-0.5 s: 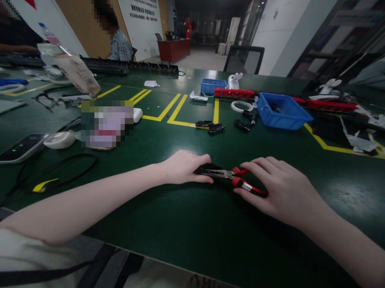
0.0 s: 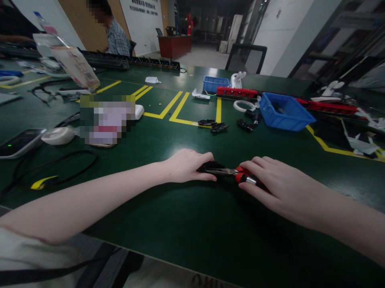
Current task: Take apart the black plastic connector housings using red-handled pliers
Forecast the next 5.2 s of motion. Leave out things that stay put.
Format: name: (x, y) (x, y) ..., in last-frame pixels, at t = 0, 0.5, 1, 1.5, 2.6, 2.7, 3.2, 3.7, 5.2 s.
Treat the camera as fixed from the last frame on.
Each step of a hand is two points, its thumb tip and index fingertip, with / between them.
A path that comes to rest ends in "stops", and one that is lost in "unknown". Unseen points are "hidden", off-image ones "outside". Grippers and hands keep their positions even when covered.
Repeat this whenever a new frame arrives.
red-handled needle-nose pliers: (237, 173) (239, 174) (240, 173) (240, 168) (240, 169) (240, 170) (243, 171) (248, 169) (240, 173)
right hand: (241, 183)/(240, 174) (246, 181)/(244, 171) (251, 180)/(244, 171) (250, 171)/(244, 165) (254, 173)/(246, 164) (253, 173)/(245, 165) (254, 175)/(248, 165) (257, 173)/(250, 161) (239, 184)/(240, 169)

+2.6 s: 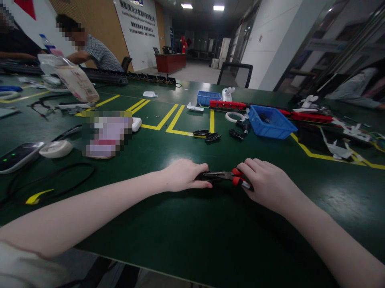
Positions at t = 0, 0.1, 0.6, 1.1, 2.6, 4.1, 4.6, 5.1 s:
red-handled needle-nose pliers: (233, 176) (233, 177) (236, 177) (240, 175) (233, 180) (227, 179) (225, 179) (223, 179)
right hand: (245, 179)/(238, 171) (245, 180)/(238, 172) (246, 181)/(240, 172) (248, 179)/(242, 168) (233, 190)/(233, 175) (231, 184)/(229, 177) (228, 186)/(227, 178) (221, 184)/(225, 176)

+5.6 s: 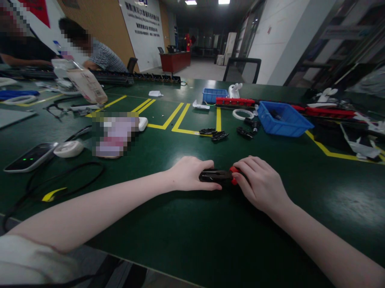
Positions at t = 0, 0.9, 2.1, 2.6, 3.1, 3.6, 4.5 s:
left hand: (222, 189)/(208, 177) (221, 193)/(206, 181) (220, 187)/(207, 176) (222, 188)/(206, 176) (220, 191)/(207, 178) (219, 194)/(208, 178) (218, 193)/(229, 173)
right hand: (233, 172)/(233, 171) (233, 173)/(234, 175) (226, 179)/(237, 175) (226, 178)/(237, 179) (226, 180)/(238, 179) (225, 181)/(237, 184) (227, 181)/(238, 180)

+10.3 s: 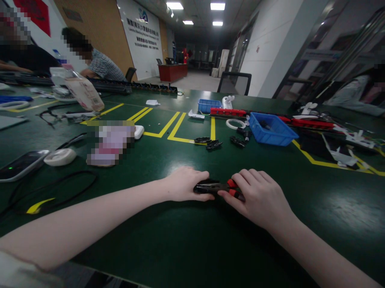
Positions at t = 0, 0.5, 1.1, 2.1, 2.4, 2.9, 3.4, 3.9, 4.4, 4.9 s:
right hand: (221, 191)/(232, 185) (219, 189)/(231, 189) (220, 190)/(231, 187) (221, 191)/(233, 185) (221, 192)/(232, 186) (221, 189)/(233, 183) (223, 187)/(233, 189) (226, 183)/(231, 191) stops

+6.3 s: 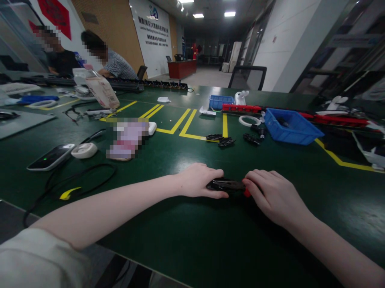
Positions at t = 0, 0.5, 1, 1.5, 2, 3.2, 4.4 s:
red-handled needle-nose pliers: (245, 186) (245, 186) (245, 184) (245, 185) (248, 189) (251, 191) (248, 197)
right hand: (243, 180)/(245, 188) (244, 180)/(247, 183) (245, 179)/(241, 178) (246, 196)/(241, 172) (257, 208)/(258, 177) (266, 211)/(264, 180) (260, 211)/(259, 188)

